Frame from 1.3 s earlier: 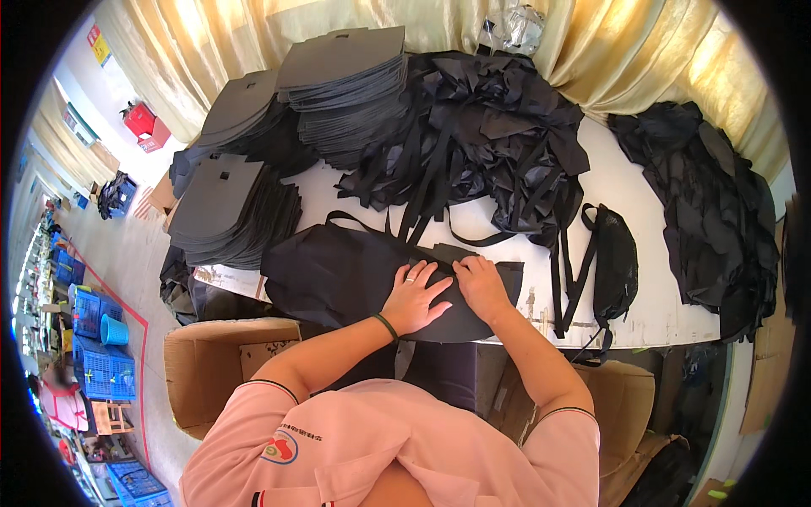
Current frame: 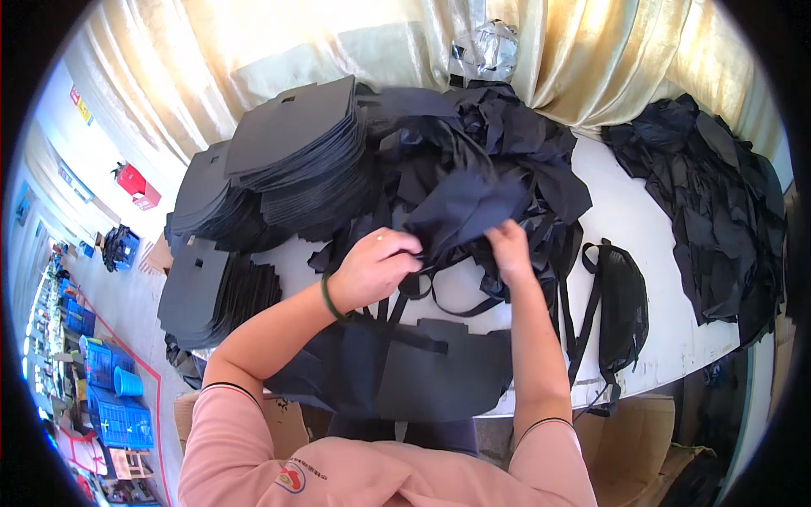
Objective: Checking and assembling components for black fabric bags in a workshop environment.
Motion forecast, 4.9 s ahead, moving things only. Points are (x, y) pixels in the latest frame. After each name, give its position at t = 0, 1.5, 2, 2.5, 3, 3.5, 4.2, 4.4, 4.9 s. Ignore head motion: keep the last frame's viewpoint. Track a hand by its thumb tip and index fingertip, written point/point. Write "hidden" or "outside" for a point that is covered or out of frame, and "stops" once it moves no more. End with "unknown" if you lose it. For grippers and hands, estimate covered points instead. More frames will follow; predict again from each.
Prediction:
black fabric bag piece with strap: (459, 213) (310, 280) (371, 317) (382, 421) (366, 409) (384, 365) (373, 361) (363, 361) (346, 370)
black fabric bag piece with strap: hidden hidden hidden (393, 275) (393, 275) (393, 275) (380, 169) (384, 255) (384, 255)
left hand: (406, 260)/(412, 263) (358, 336)/(328, 281) (398, 326)/(370, 287) (272, 309)/(278, 296) (287, 359)/(276, 347) (312, 337)/(303, 325) (303, 319)/(294, 307) (285, 307)/(281, 300) (232, 319)/(220, 327)
right hand: (479, 230)/(478, 220) (374, 330)/(371, 323) (395, 319)/(382, 295) (460, 470)/(466, 461) (489, 385)/(485, 373) (413, 306)/(381, 285) (430, 399)/(420, 354) (432, 402)/(424, 358) (437, 402)/(427, 356)

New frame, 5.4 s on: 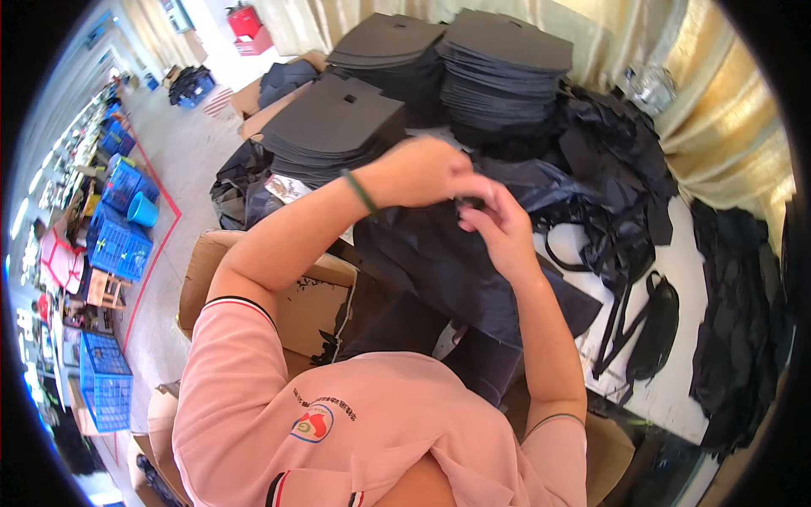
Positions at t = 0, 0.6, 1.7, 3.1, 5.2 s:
black fabric bag piece with strap: (456, 266) (449, 261) (471, 291) (435, 257) (435, 257)
gray slotted foam panel: (329, 117) (322, 117) (494, 245) (526, 305) (517, 305)
left hand: (474, 173)/(445, 173) (338, 150)/(342, 126) (425, 267)/(469, 258) (470, 206)/(480, 185) (515, 279)/(544, 269)
right hand: (475, 215)/(474, 190) (476, 227)/(472, 226) (507, 244)/(510, 236) (549, 291)/(554, 264) (539, 289)/(551, 261)

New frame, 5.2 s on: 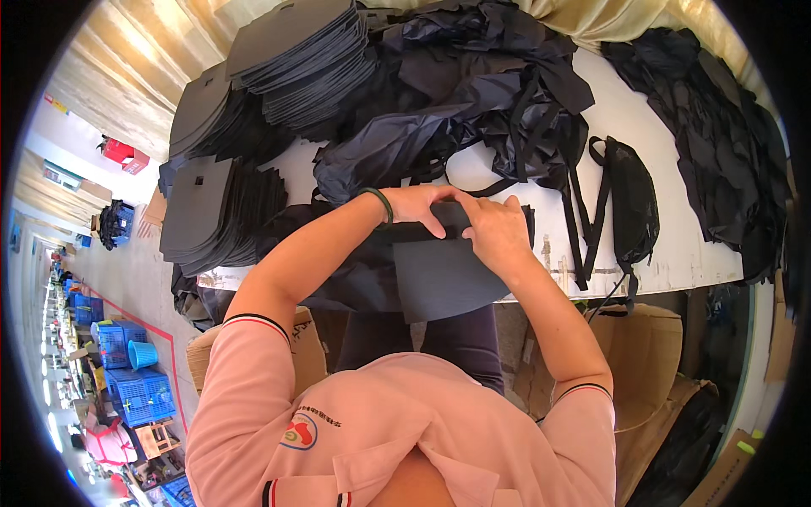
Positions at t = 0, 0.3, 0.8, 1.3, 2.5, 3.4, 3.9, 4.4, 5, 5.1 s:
black fabric bag piece with strap: (405, 137) (405, 137) (324, 106) (331, 92) (377, 111) (393, 269) (385, 258) (360, 263) (313, 279) (312, 280)
left hand: (440, 239)/(468, 210) (418, 157)/(419, 118) (252, 26)/(275, 25) (285, 81)/(294, 82) (295, 108)/(291, 88) (301, 250)/(296, 235) (304, 233)/(307, 219) (238, 225)/(230, 224) (244, 217)/(224, 192) (224, 232)/(205, 206)
right hand: (471, 235)/(466, 200) (443, 270)/(442, 224) (419, 192)/(426, 139) (374, 170)/(362, 162) (534, 79)/(510, 46) (512, 255)/(517, 240) (452, 294)/(437, 245) (455, 293)/(441, 246) (346, 219)/(337, 206) (350, 219)/(343, 213)

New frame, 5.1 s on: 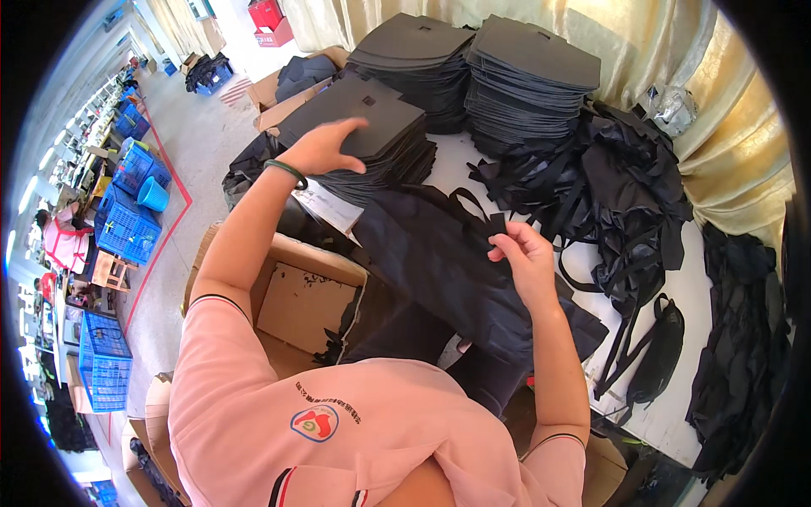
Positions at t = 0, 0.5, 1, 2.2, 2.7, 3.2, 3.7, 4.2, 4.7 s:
black fabric bag piece with strap: (450, 266) (450, 264) (448, 265) (586, 338) (599, 353) (560, 303) (560, 303) (560, 303) (475, 266)
gray slotted foam panel: (348, 114) (359, 116) (358, 116) (515, 281) (520, 282) (542, 330) (537, 331) (530, 326) (533, 325)
left hand: (373, 161)/(372, 125) (355, 157)/(360, 134) (357, 154)/(364, 131) (511, 247)/(514, 237) (506, 229)/(501, 222) (417, 170)/(421, 149) (529, 301)/(551, 295) (553, 288)/(574, 273) (396, 288)/(404, 258)
right hand: (499, 239)/(495, 230) (468, 251)/(465, 245) (458, 255)/(457, 252) (542, 261)/(516, 248) (541, 280)/(536, 255) (567, 316)/(569, 287) (559, 317)/(571, 281) (554, 313)/(568, 278) (506, 329)/(524, 294)

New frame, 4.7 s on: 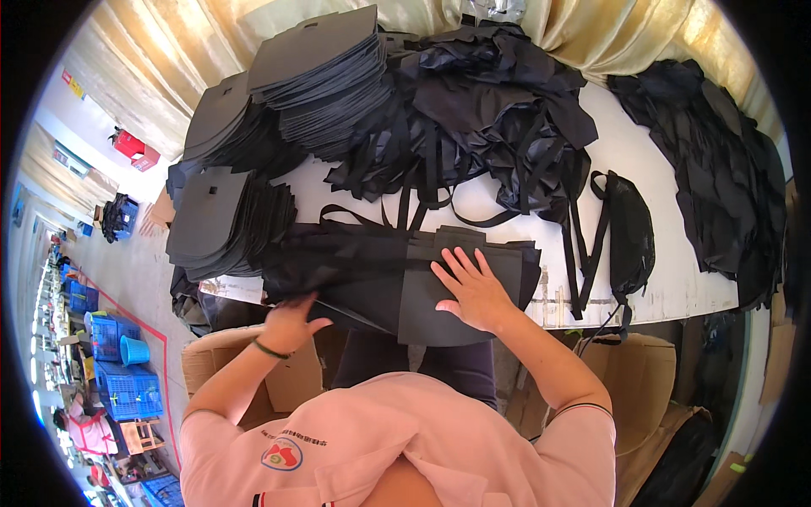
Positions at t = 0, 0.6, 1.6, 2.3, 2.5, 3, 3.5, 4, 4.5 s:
black fabric bag piece with strap: (355, 276) (280, 336) stops
black fabric bag piece with strap: (469, 112) (469, 112) (358, 223) (376, 156) (386, 98) (387, 17) (434, 90) (395, 182) (380, 362)
left hand: (325, 327)/(318, 298) (401, 309)/(409, 284) (318, 193)/(335, 170) (379, 175)/(365, 134) (368, 146)/(351, 111) (380, 47)/(345, 20) (384, 114)/(361, 65) (306, 183)/(304, 165) (272, 311)/(266, 300)
right hand: (439, 306)/(436, 265) (510, 135)/(508, 122) (437, 200)/(433, 170) (397, 170)/(373, 143) (399, 139)/(369, 106) (338, 20)/(206, 13) (453, 2)/outside (566, 261)/(517, 236) (522, 357)/(504, 341)

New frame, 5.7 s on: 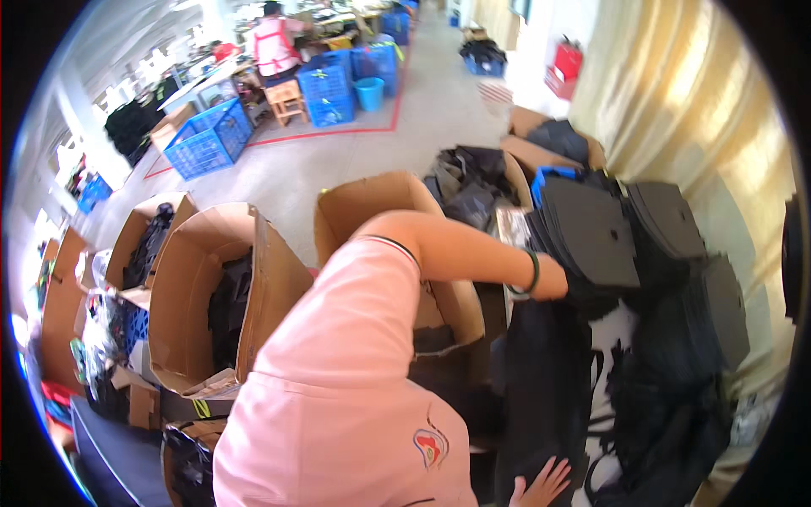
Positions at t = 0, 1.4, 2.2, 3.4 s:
black fabric bag piece with strap: (547, 387) (542, 381) (555, 425) (545, 375)
gray slotted foam panel: (589, 232) (592, 216) (635, 379) (544, 462)
left hand: (543, 295)/(544, 294) (570, 242)/(588, 234) (590, 341)/(610, 341) (585, 252)/(580, 252)
right hand: (519, 473)/(556, 454) (563, 382)/(564, 380) (615, 404)/(618, 407) (568, 468)/(583, 457)

